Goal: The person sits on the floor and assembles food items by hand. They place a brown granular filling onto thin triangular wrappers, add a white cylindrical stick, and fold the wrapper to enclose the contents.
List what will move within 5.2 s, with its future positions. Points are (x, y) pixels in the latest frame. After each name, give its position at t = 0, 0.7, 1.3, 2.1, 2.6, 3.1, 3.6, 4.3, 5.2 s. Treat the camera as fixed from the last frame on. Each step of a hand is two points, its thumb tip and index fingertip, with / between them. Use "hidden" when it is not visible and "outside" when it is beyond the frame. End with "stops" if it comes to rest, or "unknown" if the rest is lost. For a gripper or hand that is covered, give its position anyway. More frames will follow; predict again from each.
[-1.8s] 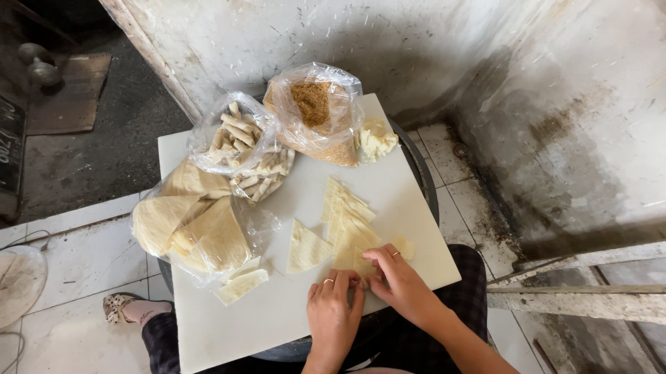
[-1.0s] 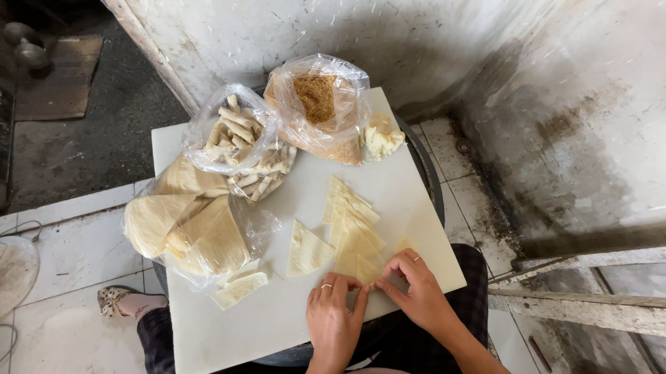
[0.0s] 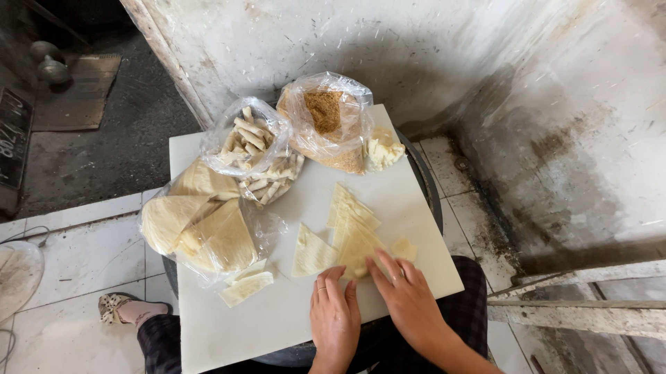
thin pastry wrapper rolled around filling: (358, 271) (371, 226) hidden hidden hidden hidden hidden hidden hidden
small pale flat scoop piece: (404, 249) (404, 249) (404, 249) (409, 250) (414, 246) (415, 218) (322, 98) (321, 101) (374, 257)
right hand: (389, 292)/(371, 257) (376, 232)/(393, 223) (397, 203)/(397, 195) (415, 242)/(421, 241) (420, 240)/(423, 234) (423, 211)/(419, 205) (330, 89)/(326, 82) (334, 93)/(332, 89) (383, 247)/(380, 242)

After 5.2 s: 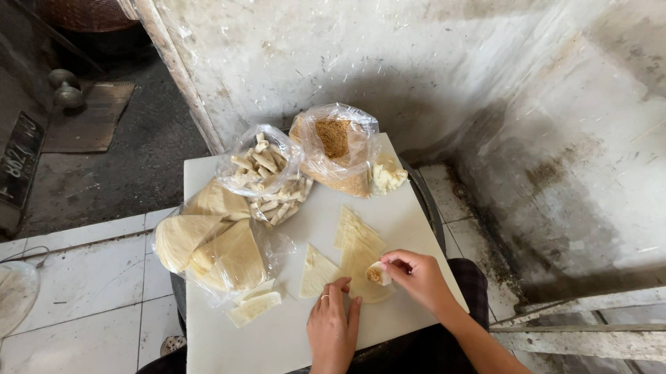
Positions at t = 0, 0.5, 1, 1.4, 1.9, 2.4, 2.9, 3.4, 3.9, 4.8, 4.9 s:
small pale flat scoop piece: (378, 273) (379, 286) (400, 254) stops
left hand: (357, 298)/(346, 281) (352, 295)/(346, 282) (353, 302)/(346, 283) (362, 306)/(352, 284) (354, 287)/(351, 287) (357, 285)/(353, 282) (357, 284)/(352, 288) (357, 288)/(353, 288) stops
right hand: (385, 266)/(382, 261) (389, 277)/(384, 268) (397, 281)/(406, 272) (382, 301)/(383, 291) (371, 296)/(373, 282) (371, 282)/(374, 278) (371, 283)/(375, 282) (372, 289)/(375, 282) (370, 284)/(374, 281) (374, 289)/(374, 279) (374, 288)/(373, 278)

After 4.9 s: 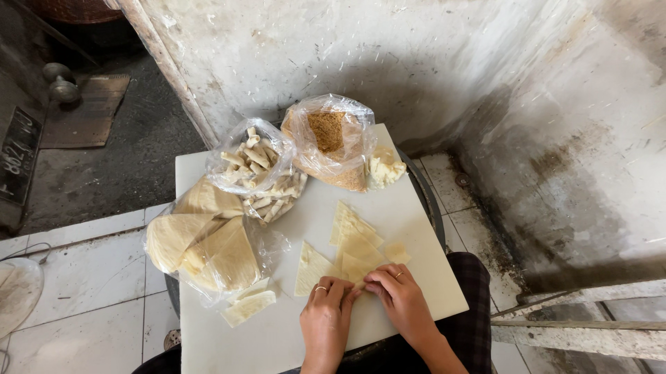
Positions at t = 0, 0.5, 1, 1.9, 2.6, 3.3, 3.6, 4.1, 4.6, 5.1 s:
thin pastry wrapper rolled around filling: (358, 273) (359, 279) (356, 277) (357, 269) (363, 263) (394, 253) (426, 263) (321, 220) (311, 244) (311, 244)
right hand: (371, 287)/(370, 278) (368, 288)/(373, 283) (367, 294)/(365, 274) (366, 290)/(362, 265) (369, 272)/(370, 250) (402, 264)/(404, 258) (433, 273)/(440, 270) (351, 286)/(354, 257) (356, 269)/(352, 263) (356, 271)/(353, 266)

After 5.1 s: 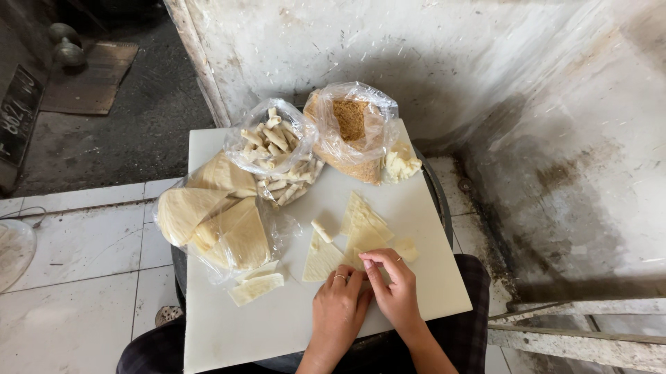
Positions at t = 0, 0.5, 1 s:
right hand: (367, 260)/(364, 255) (350, 253)/(346, 246) (309, 223)/(309, 218)

